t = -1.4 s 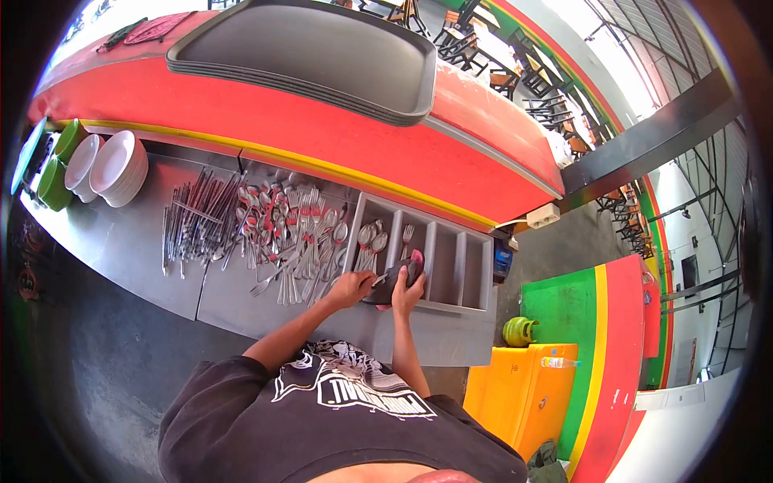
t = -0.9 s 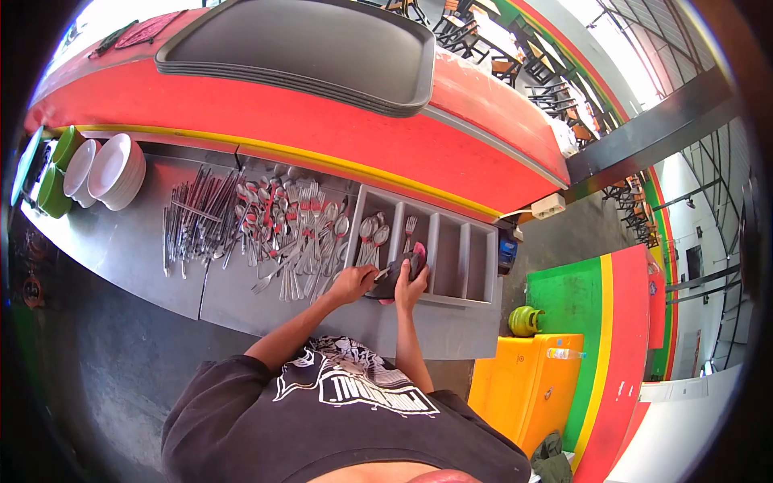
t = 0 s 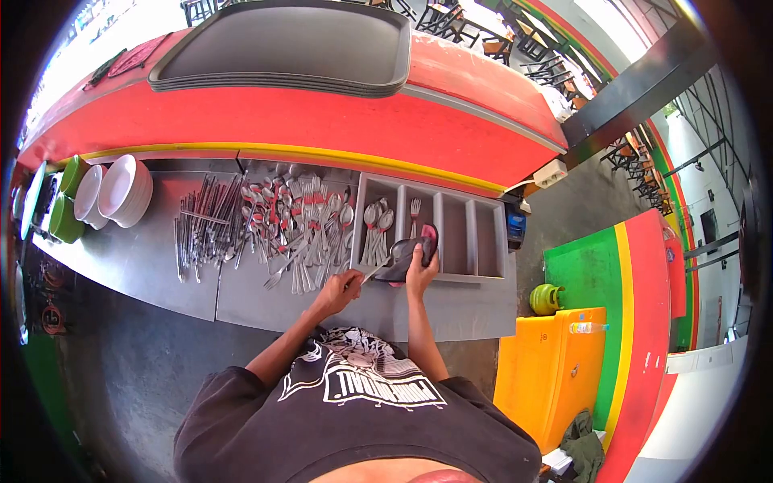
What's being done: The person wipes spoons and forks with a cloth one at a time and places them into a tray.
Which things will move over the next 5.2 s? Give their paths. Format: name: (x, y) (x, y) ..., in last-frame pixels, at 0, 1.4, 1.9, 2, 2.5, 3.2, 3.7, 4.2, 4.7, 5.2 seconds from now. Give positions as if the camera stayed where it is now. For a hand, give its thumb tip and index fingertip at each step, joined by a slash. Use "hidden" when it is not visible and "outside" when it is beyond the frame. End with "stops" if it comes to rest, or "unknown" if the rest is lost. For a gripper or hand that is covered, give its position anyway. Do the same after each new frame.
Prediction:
dark cloth with pink patch: (408, 255) (390, 310) (392, 308) (392, 308) (393, 307) (392, 307) (393, 307) (393, 308) (398, 308) (458, 312)
metal spoon: (377, 269) (365, 247) hidden hidden hidden hidden hidden hidden hidden hidden
metal spoon: hidden hidden hidden hidden hidden hidden hidden (330, 268) (345, 265) (454, 294)
left hand: (360, 280)/(360, 283) (351, 279)/(343, 286) (346, 280)/(340, 269) (354, 283)/(352, 266) (361, 287)/(365, 257) (340, 289)/(332, 282) (340, 291)/(329, 286) (336, 292)/(330, 294) (345, 297)/(347, 302) (441, 326)/(437, 328)
right hand: (419, 246)/(426, 245) (397, 300)/(403, 299) (398, 300)/(404, 298) (398, 300)/(403, 299) (398, 299)/(403, 299) (397, 298)/(404, 300) (398, 298)/(405, 299) (399, 300)/(405, 300) (410, 299)/(408, 294) (456, 317)/(456, 304)

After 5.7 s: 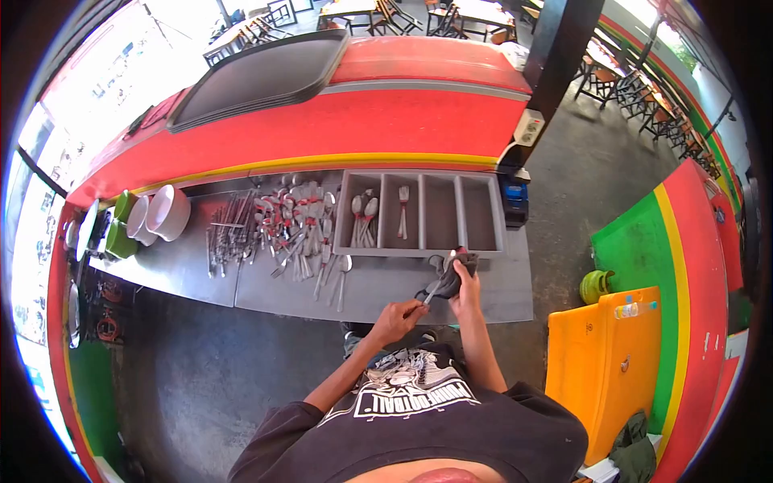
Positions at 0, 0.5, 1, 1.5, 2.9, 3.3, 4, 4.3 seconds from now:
metal spoon: (435, 289) (432, 287) (431, 293) (434, 296) (432, 297) (437, 290) (368, 246) (367, 231)
left hand: (422, 311)/(420, 311) (402, 312)/(403, 316) (417, 308)/(418, 325) (423, 313)/(422, 332) (425, 323)/(417, 338) (418, 315)/(416, 331) (368, 267)/(377, 281) (359, 254)/(372, 273)
right hand: (456, 260)/(457, 255) (472, 256)/(466, 252) (460, 276)/(453, 260) (451, 277)/(458, 263) (448, 277)/(453, 271) (465, 266)/(470, 263) (446, 263)/(451, 261) (441, 261)/(446, 256)

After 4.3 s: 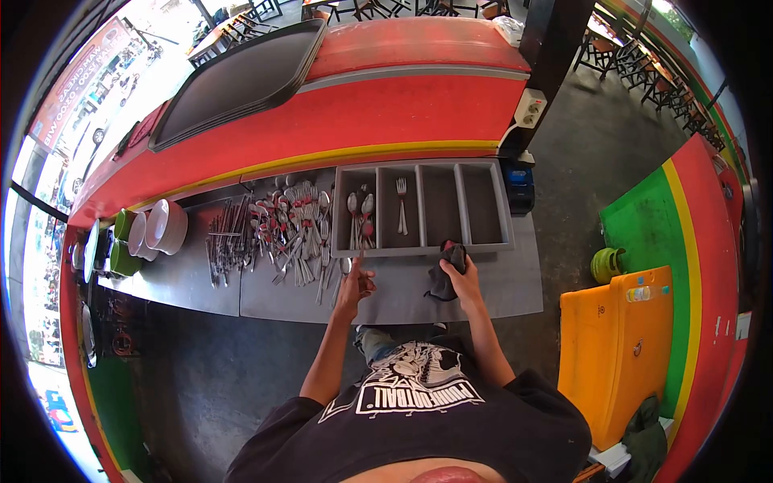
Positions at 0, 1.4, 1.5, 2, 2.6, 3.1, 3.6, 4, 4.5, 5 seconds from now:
dark cloth with pink patch: (446, 272) (446, 274) (434, 270) (387, 278) (373, 282) (329, 266) (390, 250) (374, 246) (348, 275) (358, 262)
metal spoon: (336, 284) (336, 284) (336, 284) (336, 284) (319, 263) (335, 255) (386, 275) (348, 253) (360, 257) (357, 283)
left hand: (356, 260)/(372, 277) (350, 241)/(331, 246) (355, 255)/(337, 259) (335, 293)/(331, 292) (313, 278)/(314, 281) (317, 277)/(321, 281) (372, 299)/(369, 299) (328, 284)/(330, 286) (339, 296)/(342, 290) (341, 293)/(340, 293)
right hand: (442, 262)/(448, 255) (447, 261)/(452, 258) (435, 258)/(440, 255) (386, 266)/(393, 261) (371, 272)/(381, 264) (319, 281)/(333, 265) (382, 258)/(392, 245) (367, 247)/(385, 231) (339, 286)/(348, 270) (351, 264)/(364, 256)

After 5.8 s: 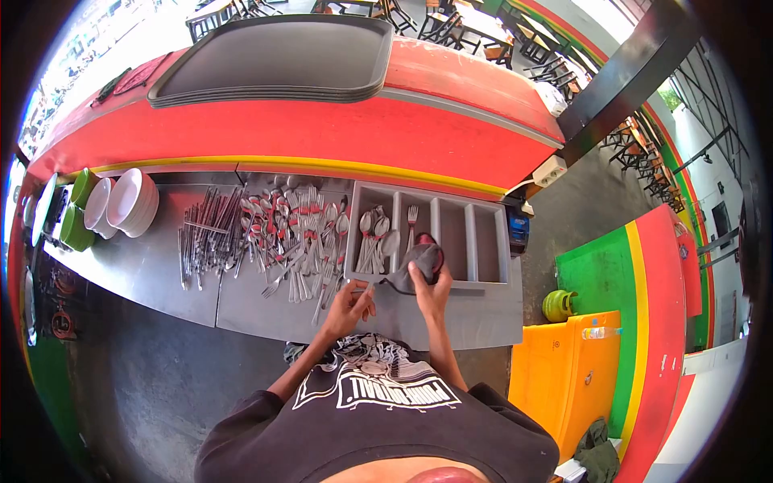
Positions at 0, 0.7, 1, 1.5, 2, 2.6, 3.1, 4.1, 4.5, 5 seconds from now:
dark cloth with pink patch: (417, 264) (381, 288) (409, 270) (435, 268) (401, 287) (430, 277) (401, 282) (434, 273) (408, 294) (400, 307)
metal spoon: (382, 261) (390, 259) (386, 290) (384, 260) (404, 263) (398, 285) (379, 259) (395, 279) (369, 252) (368, 232)
left hand: (371, 292)/(370, 291) (368, 296)/(369, 289) (376, 306)/(375, 303) (367, 295)/(371, 299) (383, 294)/(380, 309) (370, 316)/(372, 314) (368, 296)/(372, 294) (367, 312)/(369, 313) (357, 279)/(360, 272) (367, 257)/(368, 247)
right hand: (410, 267)/(421, 255) (377, 286)/(386, 275) (402, 268)/(415, 263) (446, 262)/(445, 256) (393, 284)/(397, 271) (429, 262)/(439, 261) (393, 290)/(405, 269) (446, 261)/(459, 254) (403, 296)/(415, 282) (398, 306)/(408, 298)

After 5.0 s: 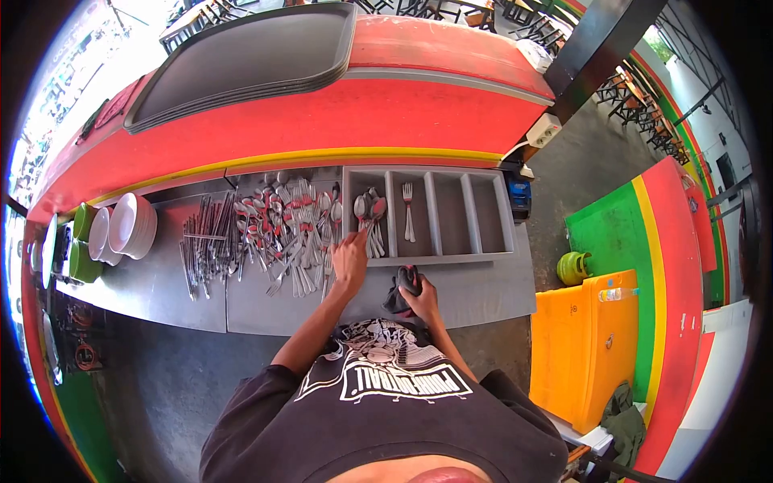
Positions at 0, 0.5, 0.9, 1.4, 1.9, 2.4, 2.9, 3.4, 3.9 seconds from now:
dark cloth with pink patch: (403, 289) (404, 289) (402, 290) (402, 289) (389, 287) (380, 251) (402, 245) (439, 237) (387, 268)
metal spoon: hidden hidden hidden (327, 262) (325, 244) (372, 218) (388, 267) (371, 246) (384, 248)
left hand: (362, 243)/(362, 232) (362, 251)/(358, 238) (337, 298)/(326, 293) (337, 293)/(334, 295) (332, 277)/(333, 276) (367, 260)/(365, 259) (375, 292)/(379, 284) (361, 290)/(362, 287) (369, 284)/(372, 274)
right hand: (402, 288)/(412, 279) (403, 286)/(413, 279) (402, 284)/(413, 278) (402, 285)/(413, 278) (385, 294)/(390, 284) (374, 256)/(385, 244) (397, 242)/(410, 234) (449, 231)/(455, 224) (376, 282)/(389, 262)

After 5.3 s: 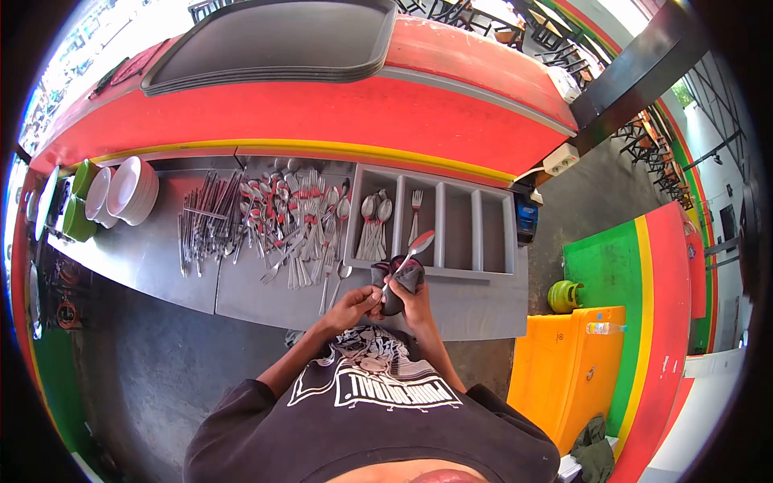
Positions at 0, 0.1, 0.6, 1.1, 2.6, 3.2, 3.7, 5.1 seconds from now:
dark cloth with pink patch: (396, 281) (398, 278) (412, 270) (451, 257) (436, 283) (390, 295) stops
metal spoon: (407, 258) (406, 254) (405, 258) (408, 270) (378, 260) (372, 223) hidden hidden
metal spoon: (326, 287) (326, 287) (326, 287) (326, 287) (326, 287) hidden hidden (336, 261)
left hand: (377, 293)/(383, 304) (378, 290)/(383, 301) (381, 296)/(379, 298) (377, 305)/(380, 308) (364, 302)/(370, 304) (370, 240)/(373, 246) (380, 249)/(364, 234) (329, 281)/(331, 278)
right hand: (390, 283)/(394, 274) (389, 279)/(395, 271) (399, 264)/(415, 258) (452, 245)/(465, 247) (429, 276)/(443, 274) (378, 300)/(391, 290) stops

